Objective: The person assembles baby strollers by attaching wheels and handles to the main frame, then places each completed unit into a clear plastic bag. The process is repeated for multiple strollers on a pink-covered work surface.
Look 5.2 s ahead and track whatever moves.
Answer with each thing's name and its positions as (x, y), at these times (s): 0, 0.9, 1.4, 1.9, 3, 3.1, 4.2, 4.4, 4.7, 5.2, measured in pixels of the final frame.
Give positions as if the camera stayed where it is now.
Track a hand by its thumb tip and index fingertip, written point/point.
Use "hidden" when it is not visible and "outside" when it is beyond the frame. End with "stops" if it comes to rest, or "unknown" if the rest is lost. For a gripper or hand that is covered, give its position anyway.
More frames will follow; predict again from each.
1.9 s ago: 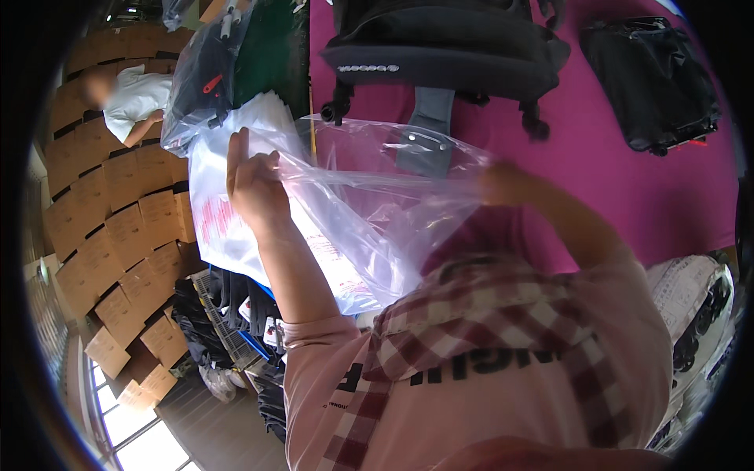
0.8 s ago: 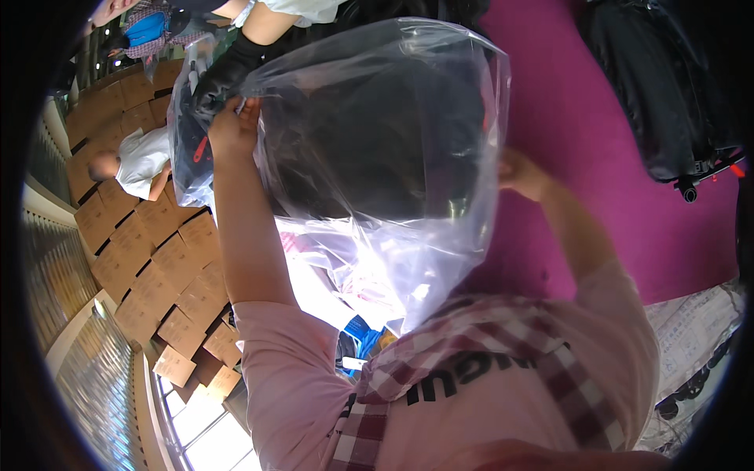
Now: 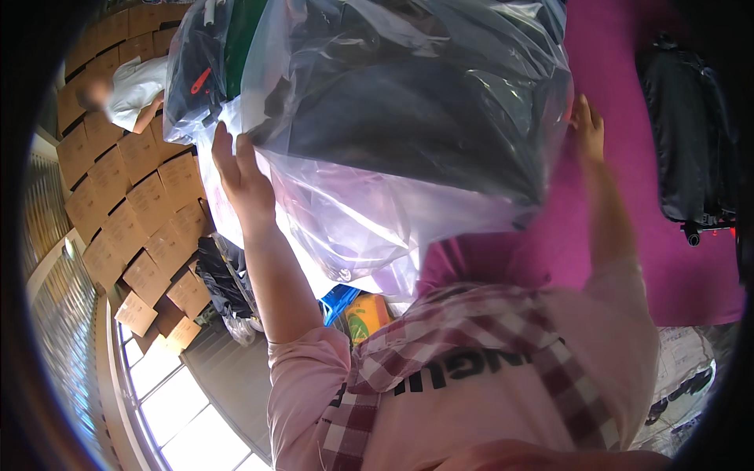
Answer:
clear plastic bag: (395, 124) (415, 137) (385, 84) outside stops
folded black stroller: (406, 88) (408, 86) (401, 61) outside stops
folded black stroller: (689, 135) (689, 135) (689, 135) (689, 135) (689, 135) (689, 135) (689, 135) hidden (725, 142) (688, 155)
left hand: (242, 138)/(223, 124) (433, 263)/(428, 231) (398, 268)/(387, 245) (362, 282)/(353, 265) (372, 295)/(368, 277) (378, 292)/(374, 275) (541, 303)/(547, 274) (542, 300)/(541, 271) (541, 300)/(540, 272) (529, 291)/(531, 264)
right hand: (582, 92)/(566, 92) (592, 96)/(588, 95) (579, 85)/(558, 93) (509, 81)/(521, 84) (582, 179)/(586, 175) (592, 216)/(595, 209) (666, 216)/(669, 213) (697, 169)/(690, 178) (700, 170)/(685, 172) (632, 206)/(616, 213)

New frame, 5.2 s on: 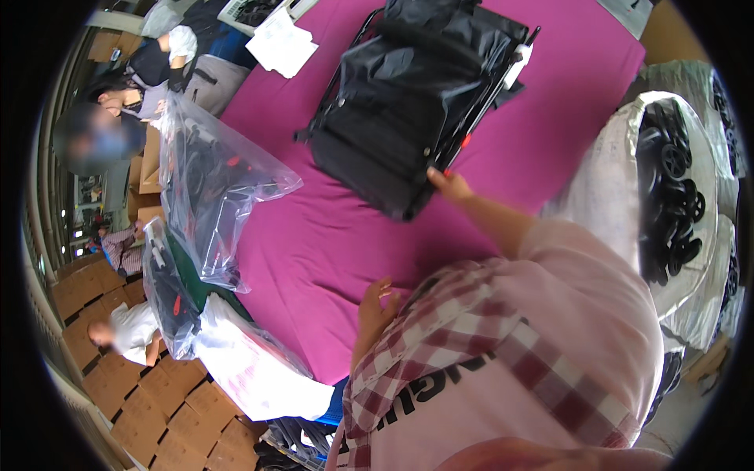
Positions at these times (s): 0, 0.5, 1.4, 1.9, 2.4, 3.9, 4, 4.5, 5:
folded black stroller: (412, 100) (410, 117) (410, 117) (410, 117) (410, 117) (414, 136) (417, 143) (387, 215) (303, 292)
left hand: (396, 294)/(387, 280) (406, 290)/(401, 272) (521, 256)/(518, 235) (567, 238)/(562, 217) (470, 235)/(458, 222) (370, 224)/(355, 239) (367, 227)/(351, 245) (328, 285)/(331, 288) (327, 363)/(339, 355)
right hand: (429, 174)/(441, 187) (531, 182)/(530, 182) (611, 197)/(620, 197) (629, 229)/(633, 212) (637, 157)/(637, 147) (487, 152)/(487, 154) (491, 167)/(491, 167) (452, 245)/(450, 245) (371, 278)/(362, 261)

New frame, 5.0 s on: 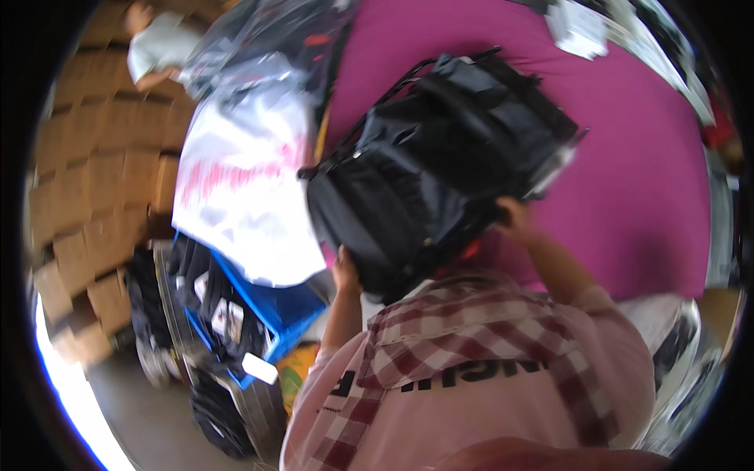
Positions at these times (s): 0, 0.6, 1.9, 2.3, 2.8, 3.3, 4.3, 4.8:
folded black stroller: (436, 165) (458, 93) stops
black stroller canopy with tag: hidden hidden (248, 340) (202, 347) (180, 275) (396, 214) (348, 213) (349, 240)
left hand: (342, 244)/(354, 248) (360, 265)/(362, 263) (242, 330)/(252, 332) (203, 338)/(206, 336) (126, 359)/(112, 318) (343, 237)/(348, 246) (219, 196)/(236, 179) (241, 180)/(255, 156)
right hand: (494, 218)/(497, 199) (496, 127)/(491, 106) (330, 222)/(328, 215) (329, 235)/(324, 229) (344, 223)/(338, 211) (513, 203)/(483, 187) (579, 167)/(567, 144) (557, 148)/(536, 143)

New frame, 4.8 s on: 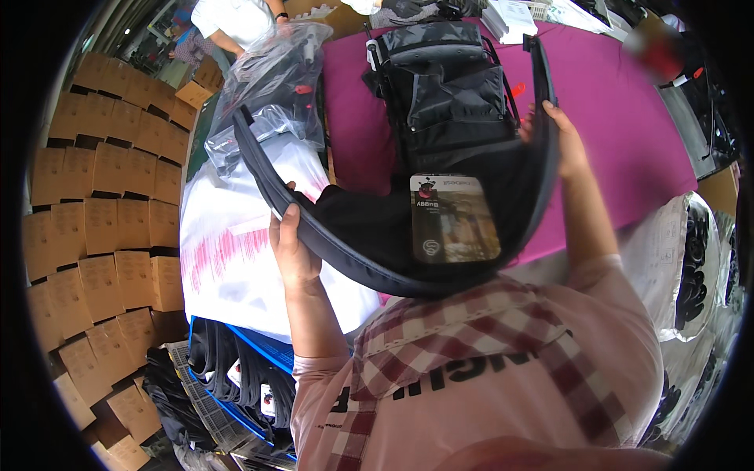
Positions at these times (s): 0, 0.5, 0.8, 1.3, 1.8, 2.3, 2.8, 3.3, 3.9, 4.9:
black stroller canopy with tag: (418, 235) (412, 253) (422, 237) (528, 150) (479, 173) (465, 162) (466, 151) (461, 128) stops
left hand: (290, 206)/(292, 188) (317, 213)/(319, 205) (306, 194)/(311, 180) (394, 94)/(388, 87) (409, 116)/(397, 107) (410, 129)/(402, 124) (410, 110)/(401, 109) (416, 102)/(407, 102) (440, 144)/(404, 133) (439, 136)/(408, 117)
right hand: (548, 103)/(530, 109) (511, 185)/(511, 173) (545, 171)/(544, 162) (614, 66)/(594, 57) (517, 124)/(514, 118) (496, 122)/(497, 115) (494, 108)/(497, 98) (480, 98)/(485, 82) (501, 134)/(513, 110) (499, 134)/(511, 112)

